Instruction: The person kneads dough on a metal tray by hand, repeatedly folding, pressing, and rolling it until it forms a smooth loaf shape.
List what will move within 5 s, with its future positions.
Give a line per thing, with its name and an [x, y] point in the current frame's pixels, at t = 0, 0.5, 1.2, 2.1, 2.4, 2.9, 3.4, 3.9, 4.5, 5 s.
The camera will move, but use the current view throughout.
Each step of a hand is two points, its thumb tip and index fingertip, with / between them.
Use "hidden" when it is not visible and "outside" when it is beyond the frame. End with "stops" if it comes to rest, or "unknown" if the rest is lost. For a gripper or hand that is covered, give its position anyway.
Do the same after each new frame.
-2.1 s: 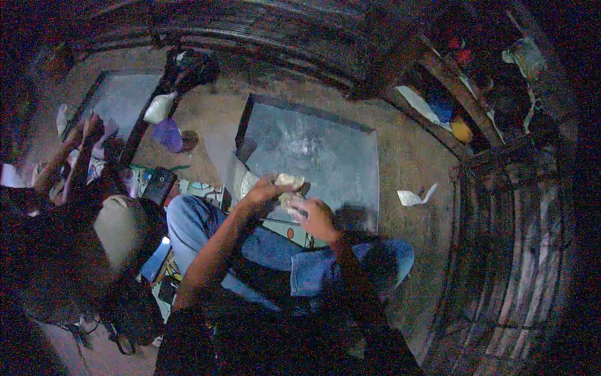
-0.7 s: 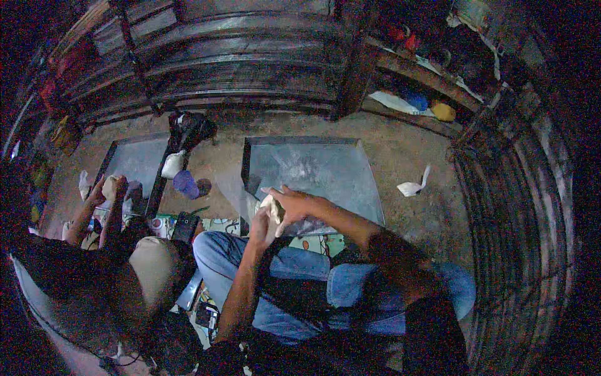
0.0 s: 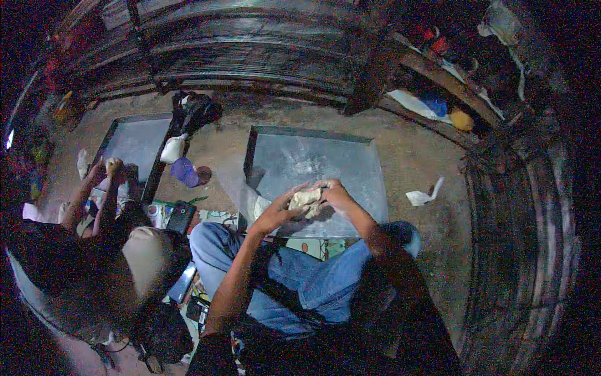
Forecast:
pale dough lump: [307, 200] [303, 190] [310, 198] [305, 191] [303, 208] [313, 206] [312, 214] [310, 204] stops
left hand: [304, 211]/[305, 184] [297, 195]/[299, 181] [304, 199]/[306, 190] [311, 206]/[307, 198] [303, 217]/[297, 208] [315, 219]/[317, 209] [311, 223]/[312, 207] [310, 211]/[311, 181] [308, 215]/[305, 207] [313, 216]/[310, 209]
right hand: [316, 196]/[308, 190] [310, 184]/[309, 163] [316, 207]/[316, 197] [307, 199]/[307, 177] [312, 210]/[308, 196] [323, 207]/[318, 193] [321, 226]/[323, 207] [322, 209]/[321, 203] [320, 221]/[314, 195] [316, 214]/[313, 205]

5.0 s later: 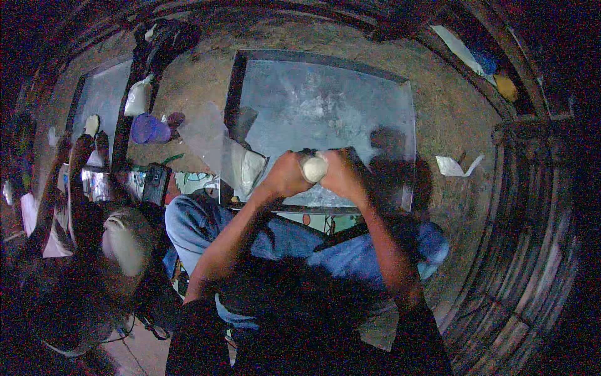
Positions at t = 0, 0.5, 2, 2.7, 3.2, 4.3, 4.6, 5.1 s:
pale dough lump: [315, 168] [319, 171] [315, 171] [315, 141] [284, 142] [316, 172] [320, 172] [311, 150]
left hand: [317, 180]/[314, 169] [307, 184]/[311, 160] [316, 189]/[313, 167] [289, 123]/[318, 133] [298, 145]/[298, 136] [321, 199]/[328, 183] [330, 197]/[333, 179] [323, 163]/[328, 146]
right hand: [322, 177]/[318, 163] [329, 195]/[326, 173] [329, 178]/[321, 165] [321, 151]/[334, 132] [302, 173]/[299, 153] [305, 160]/[313, 159] [311, 152]/[321, 155] [339, 129]/[328, 122]

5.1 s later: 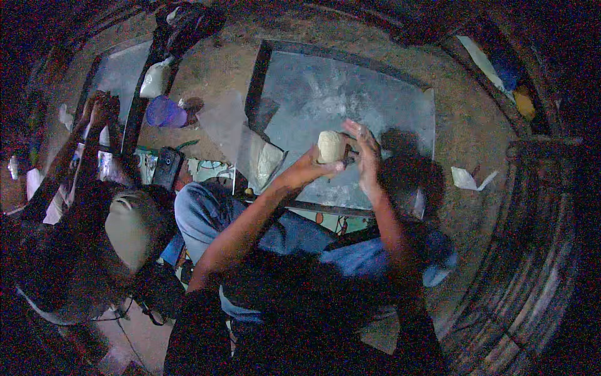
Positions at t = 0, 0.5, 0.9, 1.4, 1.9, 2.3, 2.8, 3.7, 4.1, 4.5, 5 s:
pale dough lump: [331, 148] [332, 157] [367, 131] [367, 146] [360, 139] [306, 152] [306, 151] [369, 154] [334, 136] [297, 155] [320, 157]
left hand: [342, 162]/[347, 145] [298, 129]/[315, 119] [268, 111]/[322, 111] [285, 115]/[334, 123] [300, 119]/[329, 120] [301, 120]/[321, 128] [283, 113]/[323, 131] [291, 112]/[320, 118] [306, 119]/[319, 113] [299, 117]/[304, 136] [321, 140]/[302, 105]
right hand: [360, 130]/[348, 121] [326, 148]/[332, 143] [375, 128]/[361, 115] [363, 146]/[353, 121] [358, 132]/[358, 124] [337, 146]/[338, 141] [339, 134]/[336, 124] [373, 122]/[369, 132] [363, 123]/[355, 114] [346, 134]/[330, 135] [312, 159]/[311, 145]

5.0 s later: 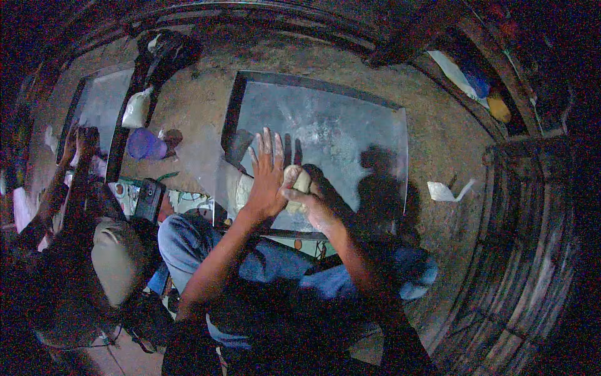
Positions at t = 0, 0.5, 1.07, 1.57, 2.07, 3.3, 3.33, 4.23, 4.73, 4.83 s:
pale dough lump: [297, 186] [342, 176] [275, 172] [302, 178] [302, 186] [321, 162] [314, 163] [307, 169] [323, 181] [333, 178]
left hand: [297, 170]/[278, 136] [275, 148]/[305, 154] [277, 150]/[289, 153] [267, 156]/[307, 160] [286, 161]/[283, 145] [287, 152]/[309, 149] [283, 153]/[306, 150] [260, 145]/[312, 156] [283, 161]/[319, 174] [278, 148]/[308, 164]
right hand: [289, 189]/[288, 174] [342, 158]/[339, 160] [291, 186]/[287, 173] [324, 159]/[316, 148] [298, 173]/[296, 166] [301, 176]/[327, 143] [295, 182]/[319, 144] [324, 155]/[312, 150] [322, 158]/[322, 164] [342, 151]/[334, 159]

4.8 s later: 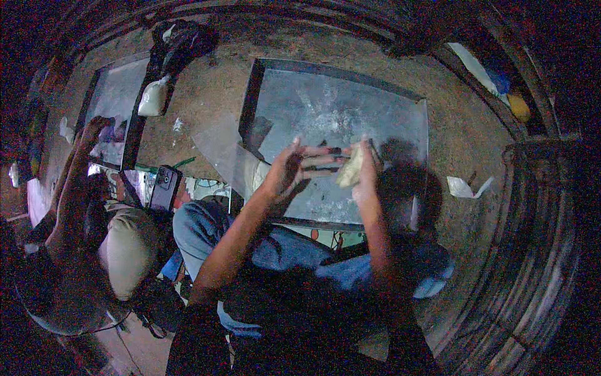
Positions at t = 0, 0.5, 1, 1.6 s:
pale dough lump: [352, 168] [360, 164] [293, 166] [326, 157]
left hand: [297, 136]/[328, 152] [284, 130]/[319, 138] [284, 133]/[308, 139] [311, 148]/[313, 139]
right hand: [362, 141]/[354, 148] [360, 136]/[359, 146] [294, 182]/[302, 142] [319, 166]/[330, 141]

